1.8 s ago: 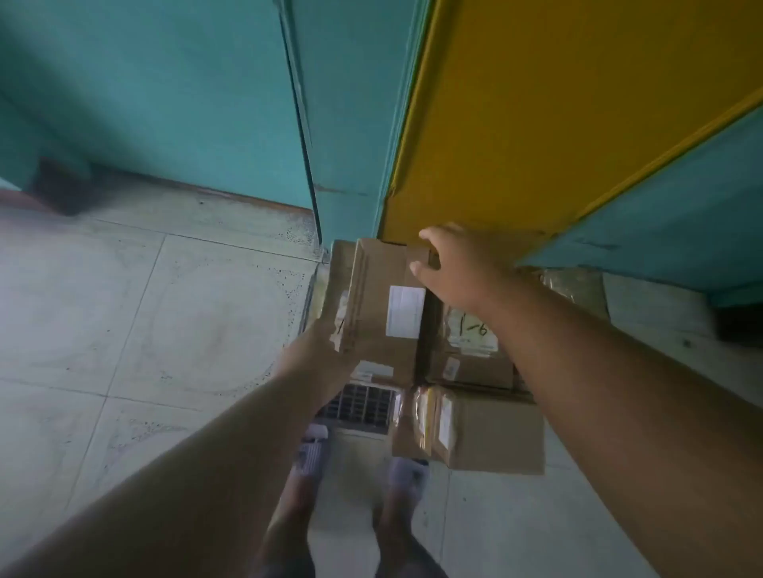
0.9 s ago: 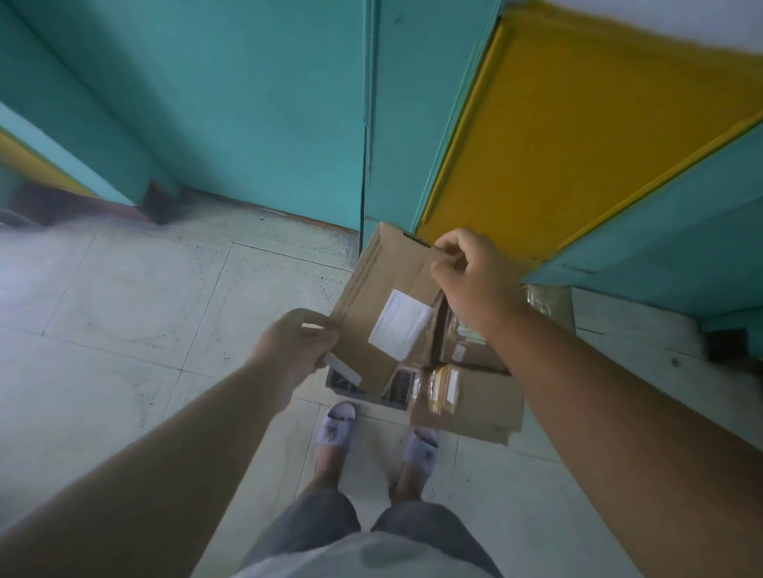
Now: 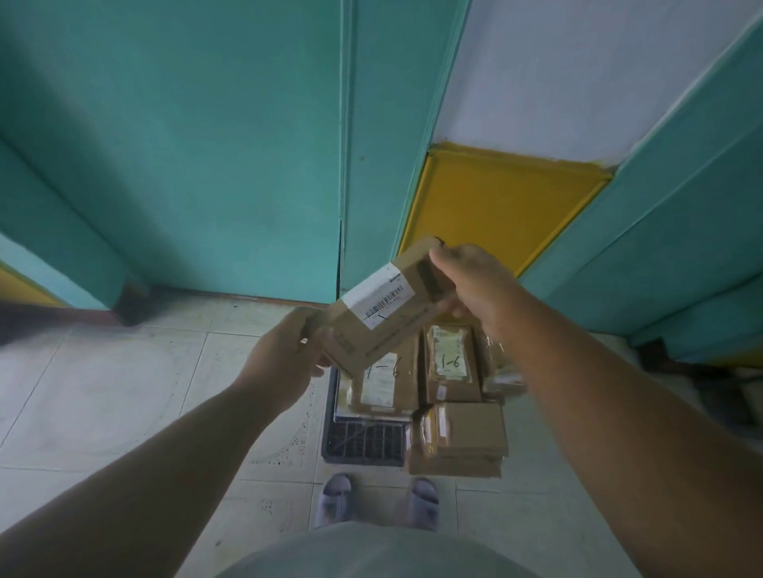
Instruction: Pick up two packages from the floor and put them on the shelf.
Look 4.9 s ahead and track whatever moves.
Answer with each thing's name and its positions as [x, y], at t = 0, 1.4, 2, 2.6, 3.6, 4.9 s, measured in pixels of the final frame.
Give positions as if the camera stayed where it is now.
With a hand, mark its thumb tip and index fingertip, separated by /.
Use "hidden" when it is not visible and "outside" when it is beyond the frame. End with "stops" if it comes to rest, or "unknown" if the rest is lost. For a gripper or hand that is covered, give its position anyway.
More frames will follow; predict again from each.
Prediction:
flat brown cardboard box with barcode label and black logo: [381, 306] [381, 336] [375, 348] [382, 331] outside outside
small taped box with yellowish label marked 1-6: [451, 358] [451, 358] [444, 346] [467, 331] outside outside
left hand: [324, 326]/[330, 321] [379, 362]/[373, 361] [365, 372]/[365, 373] [368, 360]/[364, 357] outside outside
right hand: [429, 246]/[434, 263] [430, 362]/[457, 345] [414, 366]/[459, 336] [446, 348]/[483, 321] outside unknown

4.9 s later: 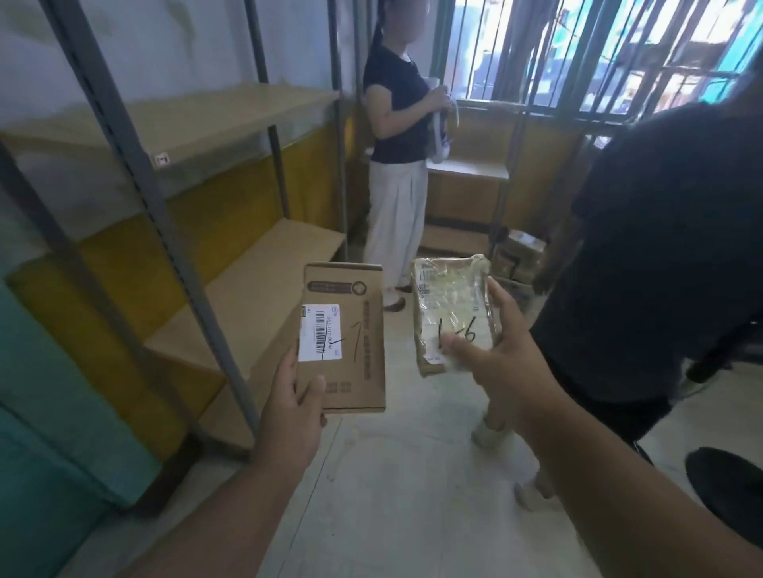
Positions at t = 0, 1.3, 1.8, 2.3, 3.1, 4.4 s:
flat brown cardboard box with barcode label and black logo: [342, 337] [264, 229] [198, 210] [179, 218] [284, 258] [220, 339]
small taped box with yellowish label marked 1-6: [454, 313] [238, 104] [130, 80] [131, 122] [186, 116] hidden
left hand: [317, 373]/[305, 338] [276, 261]/[262, 238] [222, 262]/[216, 219] [210, 257]/[168, 235] [296, 293]/[267, 271] [248, 346]/[242, 356]
right hand: [443, 337]/[485, 275] [257, 110]/[245, 79] [143, 63]/[148, 61] [131, 87]/[145, 112] [265, 218]/[251, 205] [204, 332]/[186, 322]

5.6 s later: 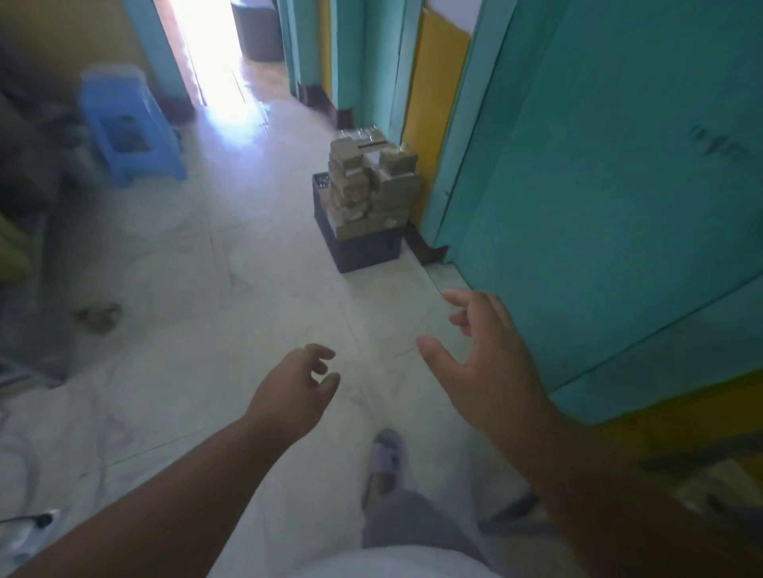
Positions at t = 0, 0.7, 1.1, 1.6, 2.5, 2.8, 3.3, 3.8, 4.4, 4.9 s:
small brown box with white and red shipping label marked 1-6: [346, 153] [346, 153] [346, 153] [346, 153] [346, 153] [353, 133] [344, 109] [348, 98] [361, 109] [362, 128]
left hand: [334, 373]/[331, 355] [243, 147]/[241, 145] [301, 90]/[304, 85] [313, 67]/[317, 64] [334, 150]/[359, 141] [339, 133]/[354, 131] [335, 104]/[338, 114] [340, 88]/[347, 94] [349, 109]/[357, 112] [352, 128]/[358, 130]
right hand: [420, 336]/[440, 292] [288, 75]/[302, 60] [347, 49]/[361, 41] [348, 33]/[364, 33] [354, 126]/[366, 132] [358, 120]/[367, 125] [355, 97]/[359, 103] [358, 94]/[367, 108] [371, 116]/[365, 120] [383, 158]/[402, 158]

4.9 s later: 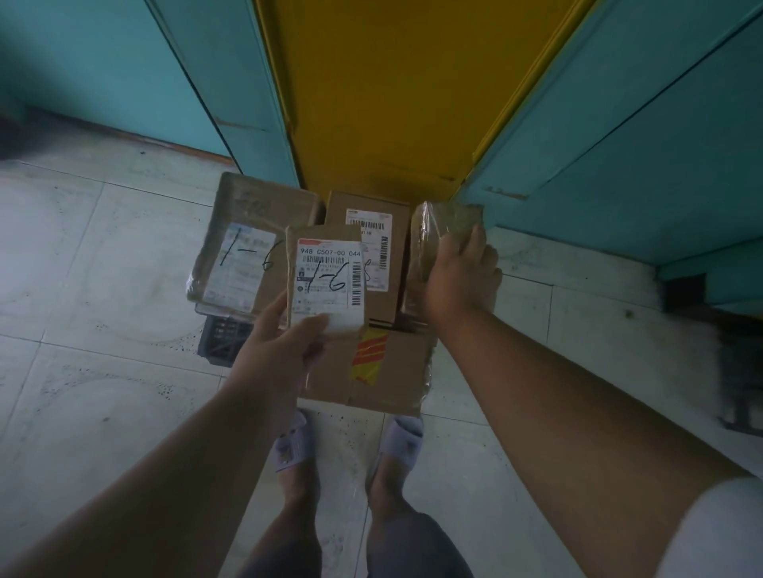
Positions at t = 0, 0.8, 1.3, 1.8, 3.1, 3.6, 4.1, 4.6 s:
small brown box with white and red shipping label marked 1-6: [327, 281] [314, 256] outside hidden hidden outside hidden hidden
tape-wrapped brown box with small sticker marked 1-7: [446, 242] [648, 233] hidden hidden hidden hidden hidden hidden
left hand: [326, 322]/[317, 291] [271, 422]/[282, 330] unknown
right hand: [418, 275]/[454, 237] outside/[700, 195] unknown

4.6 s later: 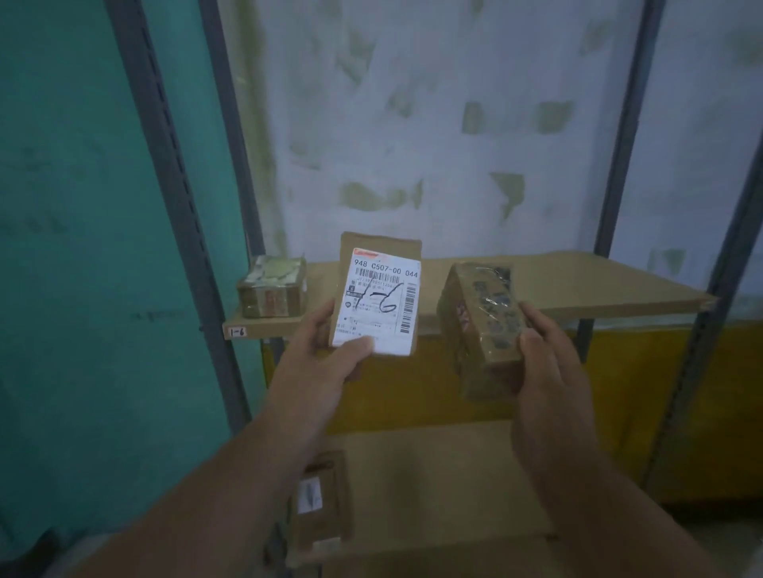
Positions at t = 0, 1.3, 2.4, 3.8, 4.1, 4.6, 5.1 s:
small brown box with white and red shipping label marked 1-6: [377, 294] hidden [353, 296] hidden hidden hidden hidden
tape-wrapped brown box with small sticker marked 1-7: [482, 330] [423, 284] [365, 498] [367, 474] [340, 492] hidden hidden
left hand: [375, 344]/[349, 306] [410, 280]/[387, 219] [367, 530]/[351, 534] [348, 556]/[334, 550] outside outside outside
right hand: [526, 335]/[517, 302] [449, 237]/[414, 254] [361, 485]/[370, 442] [357, 492]/[356, 464] outside/[213, 548] outside outside

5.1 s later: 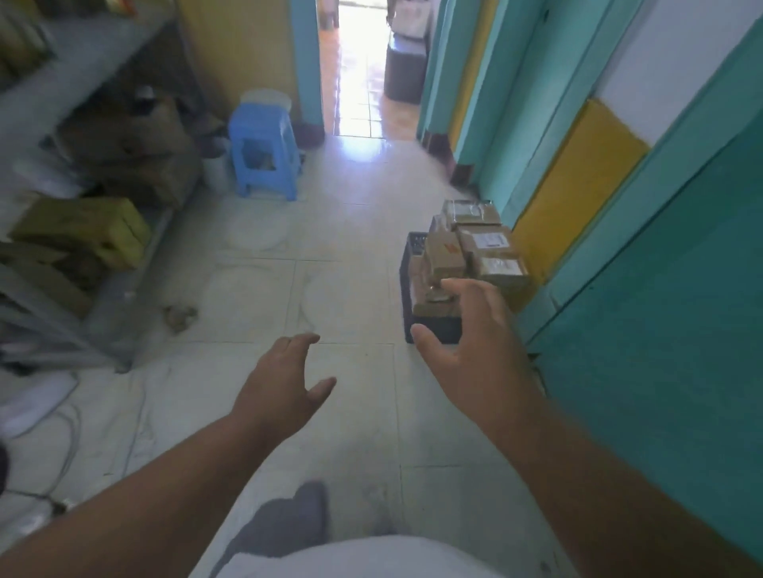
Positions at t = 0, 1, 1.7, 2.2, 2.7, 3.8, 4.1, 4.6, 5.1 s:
brown cardboard box with white label marked -8: [486, 242] [486, 242] [486, 242] [489, 241] [489, 247] [482, 205] [477, 208] [473, 213] [472, 216]
left hand: [335, 379]/[316, 335] [462, 159]/[463, 150] [473, 185]/[476, 186] [476, 217]/[478, 219] [475, 222]/[473, 228] [465, 191]/[473, 191] [462, 191]/[467, 193] [458, 195]/[464, 196] [457, 195]/[462, 198]
right hand: [416, 323]/[442, 279] [511, 129]/[533, 121] [493, 181]/[513, 186] [482, 235]/[491, 235] [484, 243]/[490, 243] [482, 226]/[492, 231] [471, 227]/[482, 236] [465, 234]/[487, 244] [466, 231]/[497, 236]

